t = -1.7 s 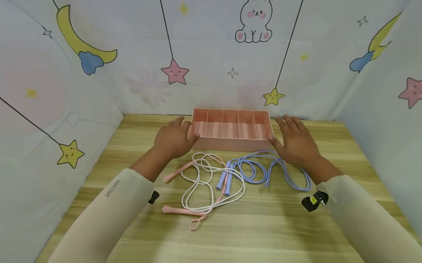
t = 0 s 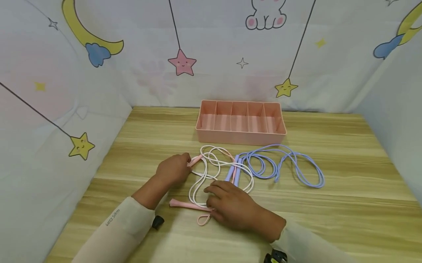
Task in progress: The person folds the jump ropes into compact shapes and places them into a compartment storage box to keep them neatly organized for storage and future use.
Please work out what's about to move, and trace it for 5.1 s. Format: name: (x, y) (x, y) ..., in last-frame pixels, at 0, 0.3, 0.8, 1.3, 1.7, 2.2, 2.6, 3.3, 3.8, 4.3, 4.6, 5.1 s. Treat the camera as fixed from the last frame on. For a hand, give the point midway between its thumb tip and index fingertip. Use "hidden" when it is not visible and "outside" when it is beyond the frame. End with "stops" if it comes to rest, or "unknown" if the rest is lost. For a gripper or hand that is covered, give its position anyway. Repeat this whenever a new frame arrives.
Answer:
white and pink jump rope with pink handles: (208, 183) (207, 183) (207, 182) (210, 185) (213, 186) (217, 185) (221, 184) (226, 189) (226, 189) (225, 189) (221, 188) (218, 188)
left hand: (188, 164) (187, 166) (184, 168) (192, 172) (206, 183) (213, 189) (216, 186) (221, 188) (223, 192) (218, 175) (220, 171) (214, 176)
right hand: (207, 207) (210, 206) (212, 206) (210, 195) (219, 181) (230, 174) (235, 170) (237, 172) (238, 172) (223, 186) (219, 205) (226, 207)

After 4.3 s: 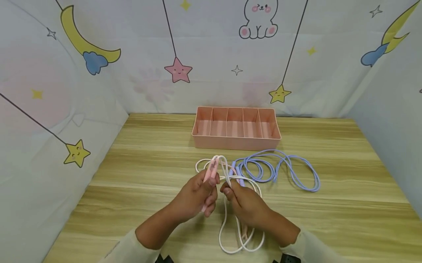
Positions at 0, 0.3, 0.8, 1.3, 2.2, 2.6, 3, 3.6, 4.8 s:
white and pink jump rope with pink handles: (222, 193) (217, 193) (214, 193) (222, 196) (226, 188) (220, 184) (224, 199) (227, 182) (230, 193)
left hand: (214, 179) (216, 175) (210, 180) (211, 195) (215, 187) (206, 180) (215, 199) (217, 185) (225, 197)
right hand: (220, 190) (216, 210) (223, 212) (232, 208) (226, 187) (217, 219) (220, 192) (225, 200) (231, 187)

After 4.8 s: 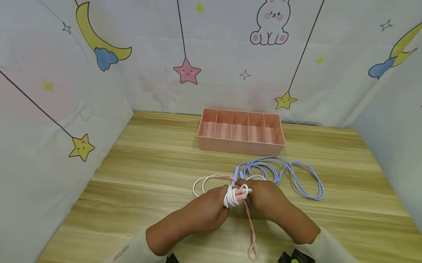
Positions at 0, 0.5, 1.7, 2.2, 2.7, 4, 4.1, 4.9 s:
white and pink jump rope with pink handles: (234, 196) (229, 187) (228, 180) (230, 193) (237, 200) (242, 202) (245, 205) (224, 172)
left hand: (228, 199) (225, 195) (221, 178) (213, 192) (222, 196) (222, 194) (224, 194) (213, 173)
right hand: (235, 190) (232, 208) (225, 216) (235, 202) (241, 185) (238, 181) (245, 178) (224, 220)

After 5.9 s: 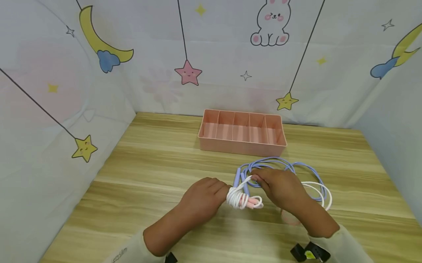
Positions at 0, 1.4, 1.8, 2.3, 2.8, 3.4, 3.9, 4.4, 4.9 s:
white and pink jump rope with pink handles: (239, 199) (242, 208) (238, 192) (226, 176) (234, 199) (236, 191) (223, 172) (235, 196) (247, 205)
left hand: (223, 191) (222, 198) (224, 190) (210, 183) (219, 199) (223, 191) (209, 179) (218, 198) (230, 197)
right hand: (247, 176) (248, 187) (243, 198) (229, 221) (242, 201) (244, 191) (225, 234) (240, 201) (254, 176)

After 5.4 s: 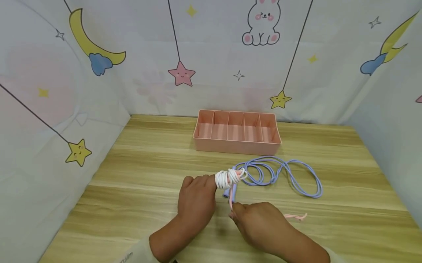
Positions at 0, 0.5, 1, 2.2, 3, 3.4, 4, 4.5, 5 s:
white and pink jump rope with pink handles: (227, 180) (235, 204) (233, 194) (240, 209) (237, 203) (238, 203) (241, 201) stops
left hand: (210, 185) (215, 198) (220, 190) (226, 198) (233, 203) (237, 206) stops
right hand: (231, 216) (238, 199) (247, 187) (245, 194) (252, 201) (252, 200) (255, 196) (260, 197) (255, 197)

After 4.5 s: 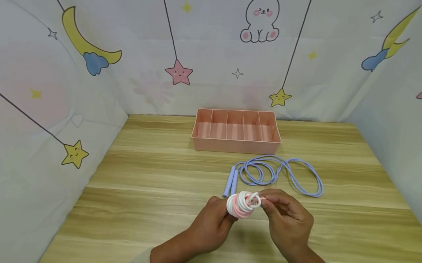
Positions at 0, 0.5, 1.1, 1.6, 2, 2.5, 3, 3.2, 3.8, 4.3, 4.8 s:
white and pink jump rope with pink handles: (241, 205) (241, 203) (239, 204) (242, 209) (246, 216) (244, 205) (242, 201) (236, 190) (223, 160) (214, 139) (219, 129)
left hand: (238, 210) (235, 209) (236, 211) (236, 217) (239, 224) (240, 212) (238, 212) (235, 205) (223, 173) (214, 153) (214, 137)
right hand: (260, 199) (254, 199) (252, 200) (263, 195) (263, 192) (257, 189) (252, 184) (249, 185) (247, 175) (276, 144) (272, 143)

